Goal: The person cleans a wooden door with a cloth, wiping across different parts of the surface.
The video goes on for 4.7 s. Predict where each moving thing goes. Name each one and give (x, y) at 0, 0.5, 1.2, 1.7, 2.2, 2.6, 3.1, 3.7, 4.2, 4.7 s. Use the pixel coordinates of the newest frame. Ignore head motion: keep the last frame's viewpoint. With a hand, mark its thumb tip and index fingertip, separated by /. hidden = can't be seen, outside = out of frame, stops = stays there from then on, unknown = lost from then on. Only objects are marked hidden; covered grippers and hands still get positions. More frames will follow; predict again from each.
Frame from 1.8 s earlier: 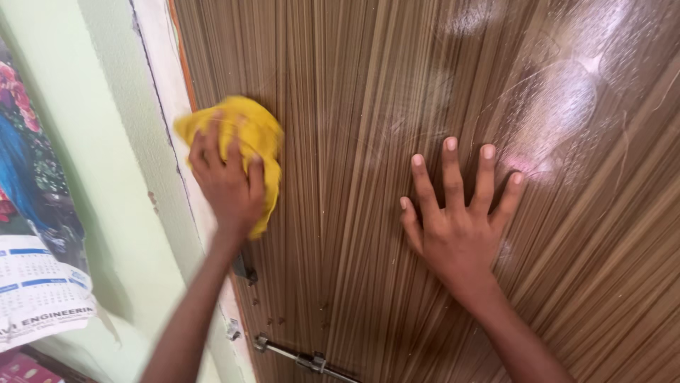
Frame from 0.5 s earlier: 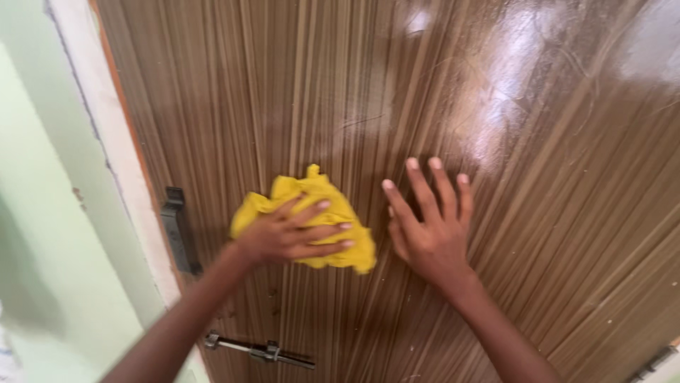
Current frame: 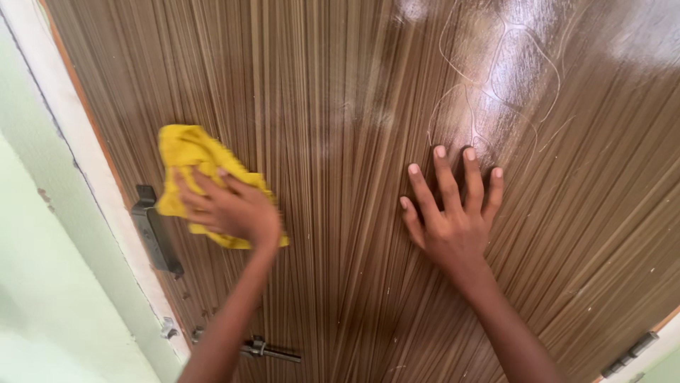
yellow cleaning cloth: (210, 186) (347, 229) (288, 194) (435, 210) (423, 73) (537, 115) (456, 52) outside outside outside
left hand: (220, 170)/(195, 165) (377, 250)/(388, 238) (305, 178)/(274, 171) (430, 238)/(468, 240) (463, 43)/(429, 10) (549, 151)/(585, 137) (478, 43)/outside outside outside outside
right hand: (406, 194)/(416, 166) (436, 203)/(438, 188) (506, 234)/(514, 218) (532, 236)/(545, 218) (632, 211)/(655, 194) (668, 205)/outside outside outside outside outside

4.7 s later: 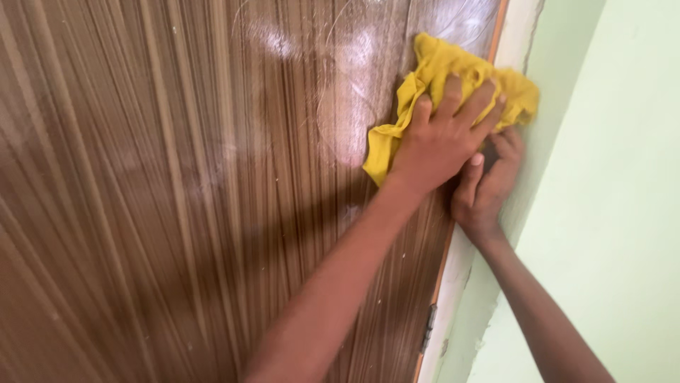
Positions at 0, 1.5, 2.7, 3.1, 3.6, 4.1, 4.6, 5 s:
yellow cleaning cloth: (448, 101) (239, 215) (196, 222) (435, 200) (436, 214) (448, 198) (327, 69) (389, 48)
left hand: (475, 129)/(495, 95) (266, 244)/(294, 238) (236, 221)/(239, 193) (454, 196)/(461, 174) (409, 220)/(447, 197) (377, 203)/(386, 182) (160, 144)/(89, 54) (152, 200)/(107, 99)
right hand: (477, 155)/(491, 134) (477, 166)/(488, 150) (461, 170)/(485, 151) (488, 174)/(497, 154) (473, 169)/(483, 156) (401, 209)/(414, 171) (276, 30)/outside (337, 29)/outside

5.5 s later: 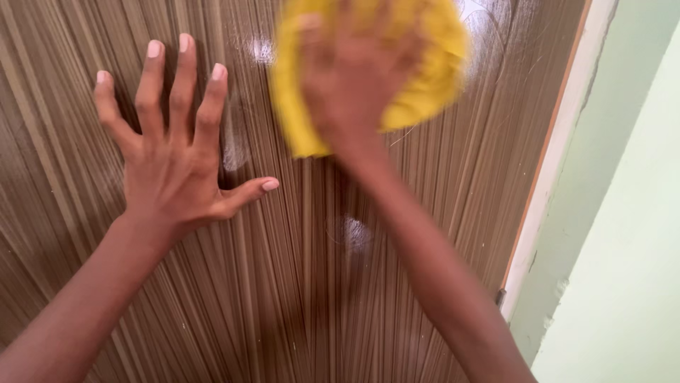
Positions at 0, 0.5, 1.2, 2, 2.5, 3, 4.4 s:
yellow cleaning cloth: (367, 66) (507, 70) (309, 114) (333, 90) (538, 65) (316, 116) (521, 90)
left hand: (277, 181)/(219, 71) (276, 197)/(235, 87) (259, 174)/(194, 72) (313, 193)/(241, 80) (317, 202)/(274, 93) (274, 150)/(252, 80) (302, 214)/(260, 114)
right hand: (311, 26)/outside (479, 42)/(497, 14) (271, 153)/(254, 102) (301, 89)/(315, 39) (487, 87)/(499, 47) (284, 121)/(286, 81) (480, 104)/(488, 72)

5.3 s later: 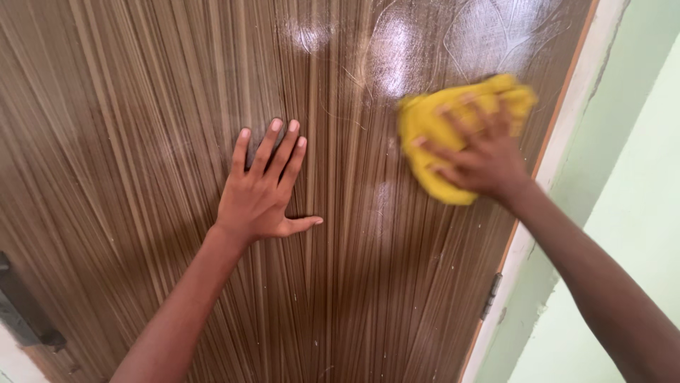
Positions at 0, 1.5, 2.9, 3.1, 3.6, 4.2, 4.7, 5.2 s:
yellow cleaning cloth: (463, 133) (435, 221) (356, 174) (311, 145) (263, 101) outside (51, 211) (411, 87)
left hand: (325, 222)/(300, 138) (329, 243)/(289, 168) (295, 216)/(270, 173) (282, 241)/(253, 194) (12, 204)/outside outside outside (18, 177)/outside
right hand: (430, 169)/(420, 139) (414, 212)/(434, 194) (327, 184)/(328, 156) (281, 172)/(258, 134) (220, 80)/(227, 43) outside (4, 249)/outside (404, 75)/(405, 41)

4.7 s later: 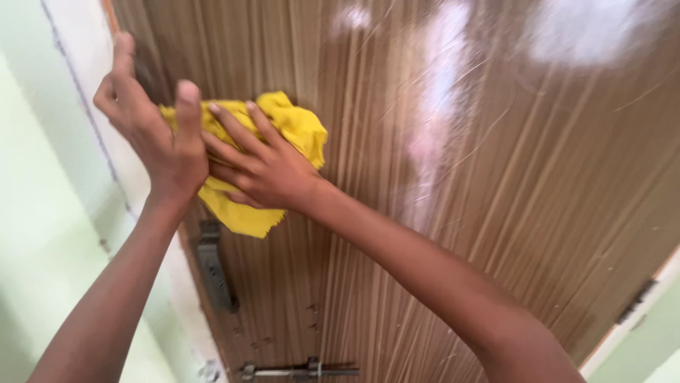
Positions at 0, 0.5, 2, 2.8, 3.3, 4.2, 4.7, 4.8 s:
yellow cleaning cloth: (255, 160) (633, 51) (296, 51) (561, 94) (628, 99) (316, 55) (195, 50) (203, 67)
left hand: (175, 92)/(121, 52) (239, 127)/(176, 75) (242, 139)/(154, 71) (268, 152)/(204, 78) (268, 155)/(208, 82) (247, 164)/(160, 82) (219, 163)/(126, 92) (214, 163)/(118, 88)
right hand: (222, 188)/(196, 146) (625, 35)/outside (219, 28)/outside (545, 67)/(578, 26) (590, 112)/(636, 49) (275, 49)/outside (155, 61)/outside (162, 91)/(141, 37)

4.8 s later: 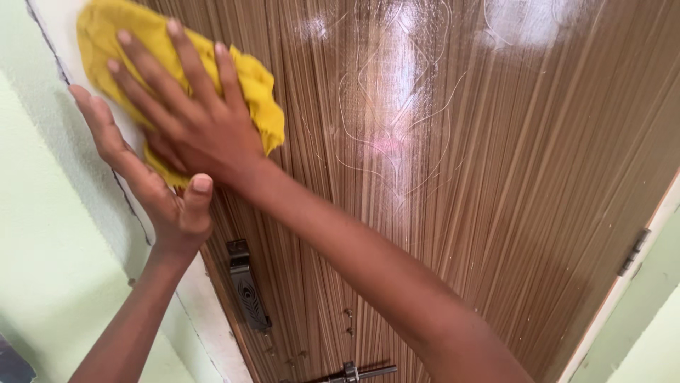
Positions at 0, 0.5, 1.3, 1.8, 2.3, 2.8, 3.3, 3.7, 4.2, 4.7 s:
yellow cleaning cloth: (183, 90) (207, 132) (242, 211) (235, 44) (273, 234) (283, 37) (327, 221) (341, 36) (354, 210) (441, 34)
left hand: (203, 186)/(97, 121) (215, 168)/(121, 101) (172, 128)/(117, 82) (144, 131)/(109, 91) (186, 128)/(113, 90) (263, 173)/(175, 104) (281, 186)/(209, 109) (280, 183)/(211, 107) (342, 141)/(284, 70) (399, 117)/(350, 52)
right hand: (143, 118)/(115, 67) (178, 181)/(147, 131) (204, 235)/(184, 197) (185, 46)/(187, 7) (264, 266)/(220, 242) (233, 45)/(231, 4) (337, 259)/(285, 232) (285, 67)/(283, 12) (349, 228)/(318, 222) (390, 21)/(401, 5)

